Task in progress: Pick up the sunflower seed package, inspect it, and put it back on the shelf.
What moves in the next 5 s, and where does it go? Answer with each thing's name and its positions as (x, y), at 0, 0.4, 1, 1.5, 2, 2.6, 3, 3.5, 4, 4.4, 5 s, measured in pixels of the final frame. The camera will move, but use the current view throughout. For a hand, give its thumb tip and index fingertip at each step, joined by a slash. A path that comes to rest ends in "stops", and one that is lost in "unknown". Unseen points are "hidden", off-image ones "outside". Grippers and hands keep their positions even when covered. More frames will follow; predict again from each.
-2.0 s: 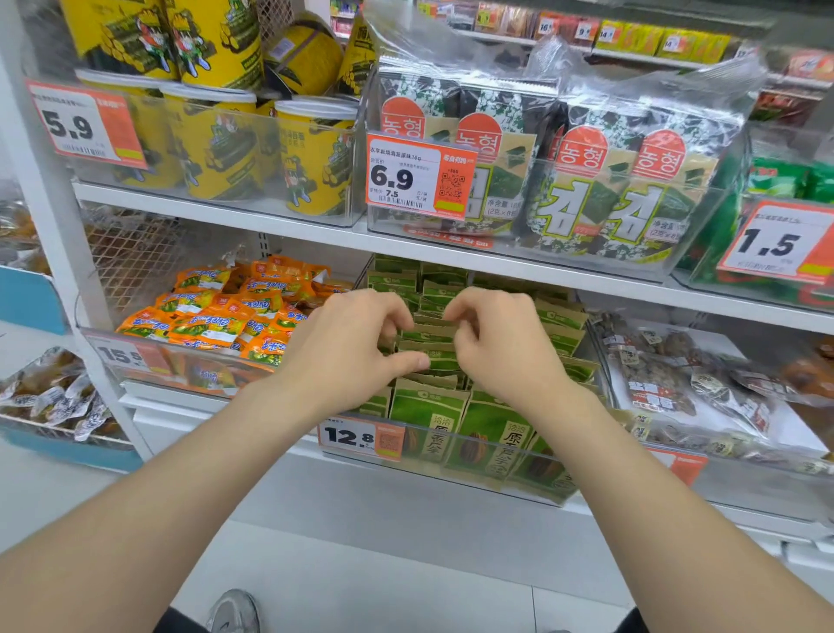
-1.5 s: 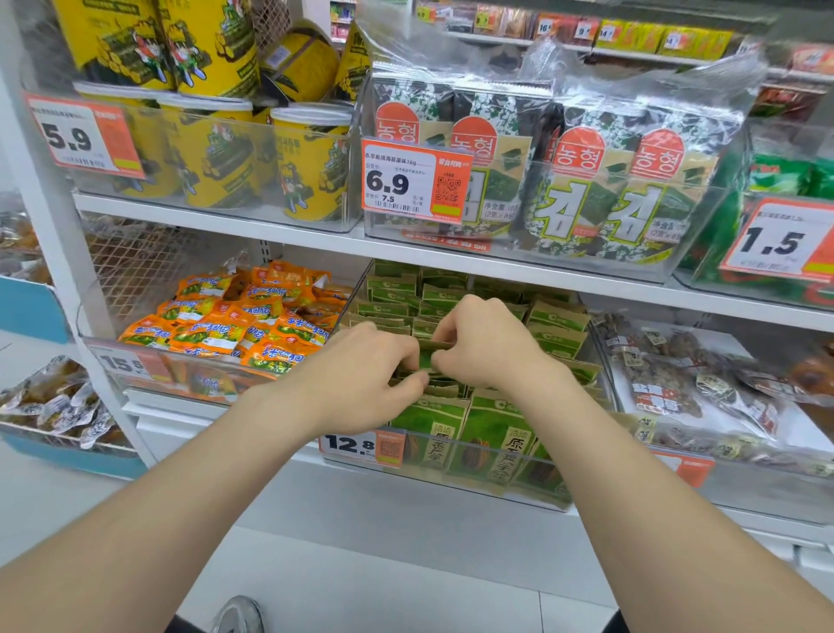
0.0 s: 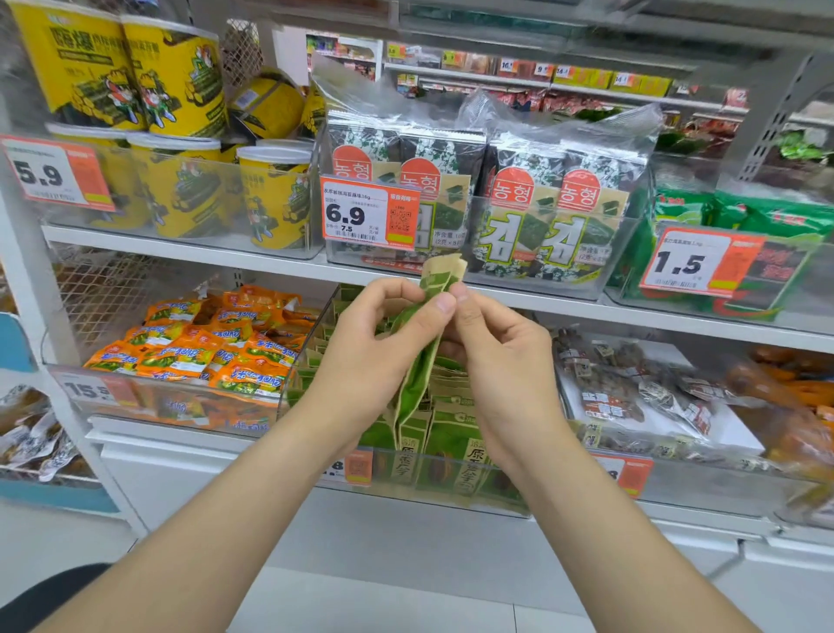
green sunflower seed packet: (422, 350) (427, 350) (422, 295) (432, 298) (427, 303) (419, 300) (423, 302) (413, 387) (400, 407) (451, 390) (462, 311)
left hand: (447, 301)/(433, 305) (426, 306)/(438, 311) (434, 343)/(408, 319) (412, 340)/(412, 312) (404, 346)/(412, 305) (434, 353)/(414, 277) (417, 350)/(420, 288) (415, 338)/(423, 354) (425, 360)/(450, 348) (427, 380)/(436, 353) (382, 329)/(383, 333)
right hand: (454, 293)/(431, 299) (459, 292)/(449, 328) (437, 319)/(429, 346) (451, 315)/(441, 323) (480, 308)/(456, 294) (445, 334)/(440, 304) (440, 341)/(436, 303) (448, 334)/(430, 347) (442, 328)/(434, 303) (471, 315)/(481, 321) (487, 307)/(510, 286)

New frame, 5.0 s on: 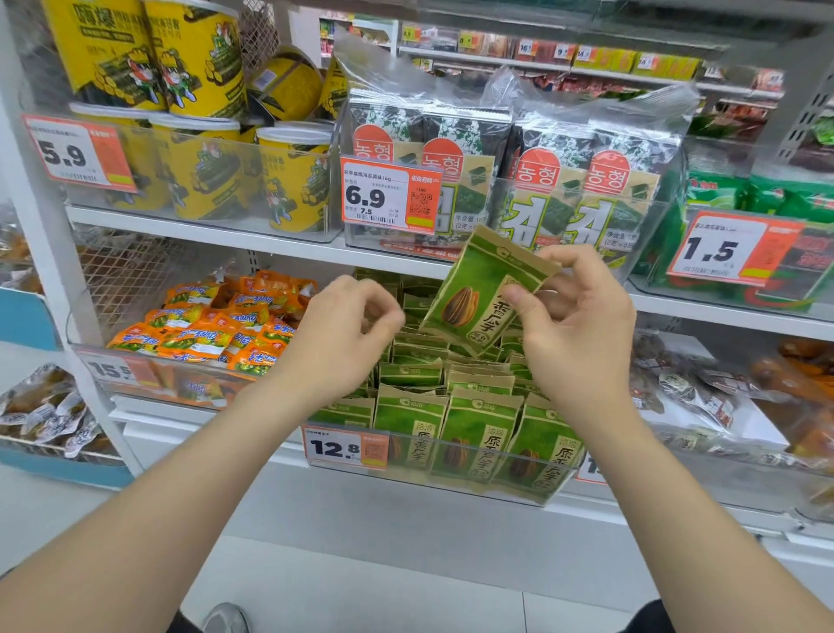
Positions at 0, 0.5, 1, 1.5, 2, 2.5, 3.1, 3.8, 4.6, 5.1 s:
green sunflower seed packet: (485, 295) (417, 350) (411, 368) (417, 385) hidden hidden hidden hidden hidden hidden
green sunflower seed packet: hidden hidden hidden hidden (422, 356) (419, 355) (449, 303) (444, 337) (417, 325) (446, 272)
left hand: (401, 314)/(401, 318) (429, 399)/(398, 379) (405, 382)/(387, 380) (404, 377)/(405, 371) (409, 362)/(396, 380) (411, 366)/(401, 393) (413, 367)/(408, 381) (440, 278)/(441, 289) (422, 275)/(436, 284) (441, 318)/(432, 274)
right hand: (509, 293)/(534, 270) (441, 343)/(438, 327) (428, 357)/(407, 352) (426, 347)/(408, 352) (424, 349)/(421, 335) (429, 346)/(427, 335) (491, 271)/(489, 265) (476, 276)/(450, 281) (422, 317)/(434, 314) (451, 303)/(447, 325)

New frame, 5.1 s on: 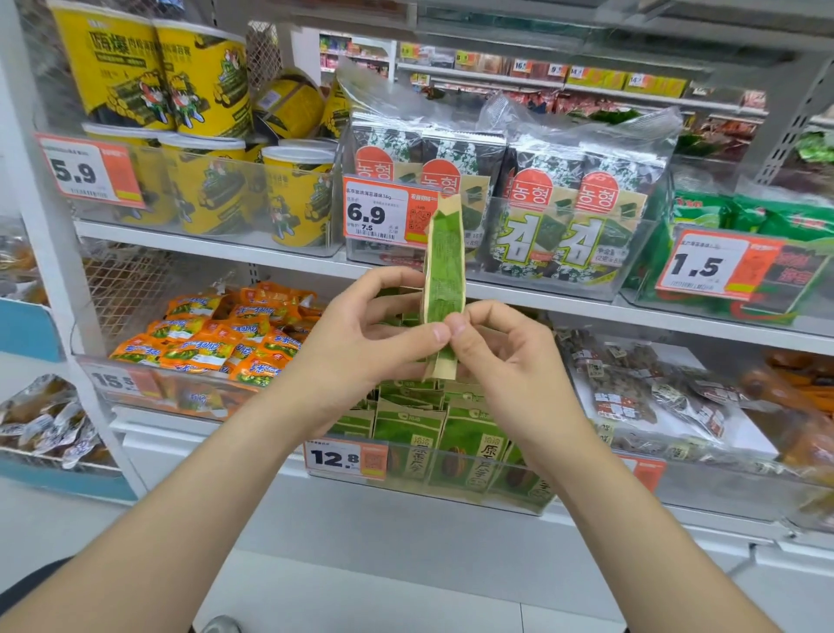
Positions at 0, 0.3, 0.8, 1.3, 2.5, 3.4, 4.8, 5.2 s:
green sunflower seed packet: (444, 287) (456, 299) (463, 307) (430, 285) (466, 299) (443, 379) (482, 339) (472, 313)
left hand: (439, 331)/(430, 289) (430, 340)/(441, 295) (455, 377)/(466, 324) (411, 336)/(443, 318) (451, 334)/(458, 307) (439, 317)/(449, 336) (432, 391)/(420, 343) (389, 334)/(378, 320)
right hand: (449, 317)/(445, 338) (462, 328)/(439, 336) (448, 340)/(481, 306) (465, 323)/(444, 302) (481, 319)/(467, 325) (455, 331)/(448, 333) (547, 281)/(540, 314) (493, 324)/(513, 301)

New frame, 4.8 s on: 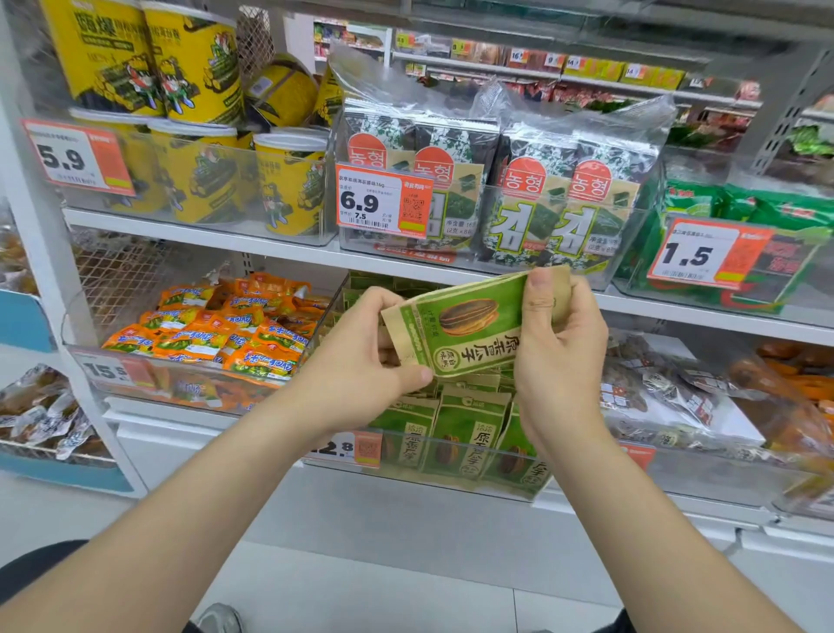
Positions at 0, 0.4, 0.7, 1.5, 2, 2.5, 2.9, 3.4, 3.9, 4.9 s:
green sunflower seed packet: (474, 326) (465, 300) (466, 304) (410, 317) (410, 352) (403, 350) hidden hidden hidden hidden
green sunflower seed packet: hidden hidden hidden hidden hidden hidden (414, 341) (412, 337) (415, 335) (448, 337)
left hand: (425, 378)/(414, 331) (383, 323)/(372, 309) (410, 364)/(392, 366) (397, 335)/(404, 340) (395, 363)/(394, 349) (399, 361)/(398, 334) (398, 352)/(405, 356) (407, 343)/(383, 383) (410, 356)/(401, 366) (449, 279)/(448, 281)
right hand: (540, 269)/(532, 302) (486, 313)/(506, 289) (491, 304)/(492, 280) (431, 317)/(418, 299) (428, 343)/(402, 338) (434, 343)/(407, 343) (422, 340)/(419, 328) (427, 333)/(423, 321) (434, 316)/(438, 315) (466, 278)/(462, 264)

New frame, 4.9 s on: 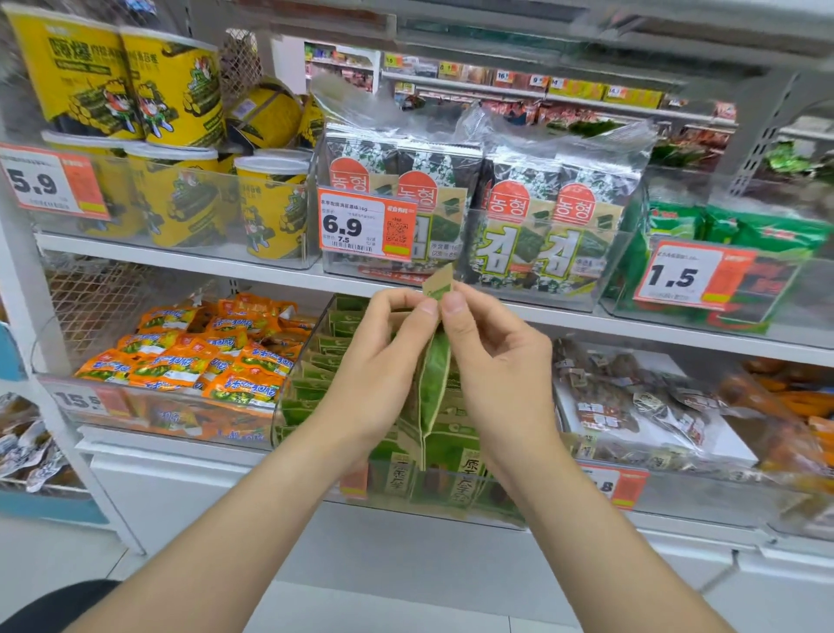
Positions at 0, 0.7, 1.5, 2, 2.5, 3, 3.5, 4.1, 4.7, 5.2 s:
green sunflower seed packet: (433, 365) (422, 374) (412, 320) (407, 325) (430, 346) (440, 367) (411, 340) (428, 307) (455, 335) (469, 333)
left hand: (433, 306)/(433, 307) (414, 310)/(425, 328) (417, 366)/(396, 318) (388, 309)/(378, 289) (387, 303)/(408, 304) (421, 340)/(426, 345) (394, 310)/(398, 318) (415, 376)/(415, 311) (424, 374)/(450, 317) (371, 339)/(381, 322)
right hand: (451, 305)/(446, 290) (448, 311)/(431, 335) (437, 336)/(430, 362) (448, 339)/(435, 358) (464, 333)/(459, 309) (446, 324)/(445, 336) (401, 372)/(430, 344) (432, 352)/(427, 359) (429, 360)/(506, 271) (453, 347)/(500, 327)

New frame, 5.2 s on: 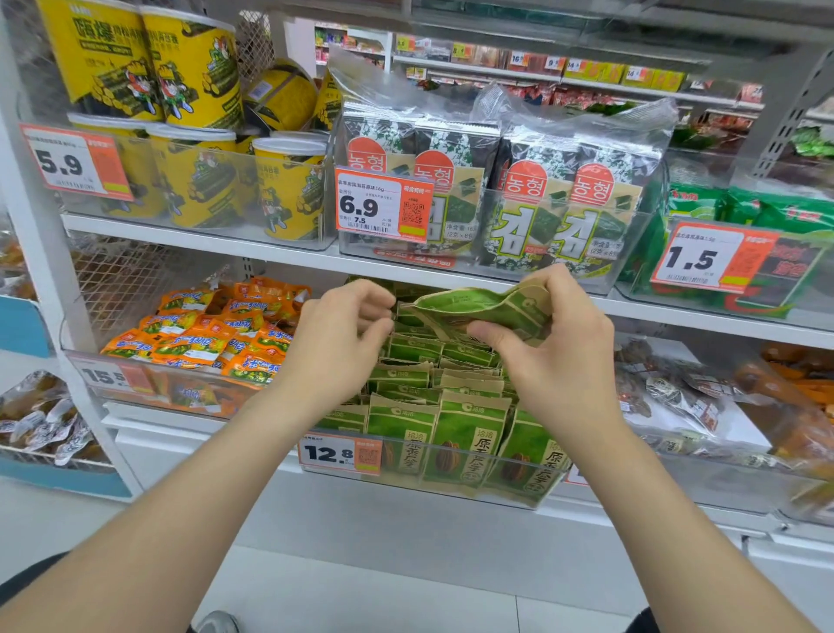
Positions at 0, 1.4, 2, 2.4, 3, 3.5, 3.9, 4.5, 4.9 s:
green sunflower seed packet: (485, 311) (413, 329) (413, 344) hidden hidden hidden hidden hidden hidden
green sunflower seed packet: hidden hidden hidden (415, 345) (422, 330) (495, 337) (441, 331) (450, 345) (412, 314)
left hand: (386, 319)/(397, 303) (399, 335)/(401, 336) (411, 361)/(405, 334) (405, 357)/(410, 364) (396, 353)/(413, 354) (389, 312)/(410, 314) (421, 280)/(424, 279) (449, 295)/(459, 301) (395, 262)/(412, 270)
right hand: (469, 326)/(516, 305) (429, 313)/(410, 305) (455, 325)/(437, 319) (430, 335)/(421, 328) (458, 317)/(456, 314) (546, 271)/(543, 259) (498, 280)/(473, 272) (484, 283)/(456, 309) (420, 339)/(432, 329)

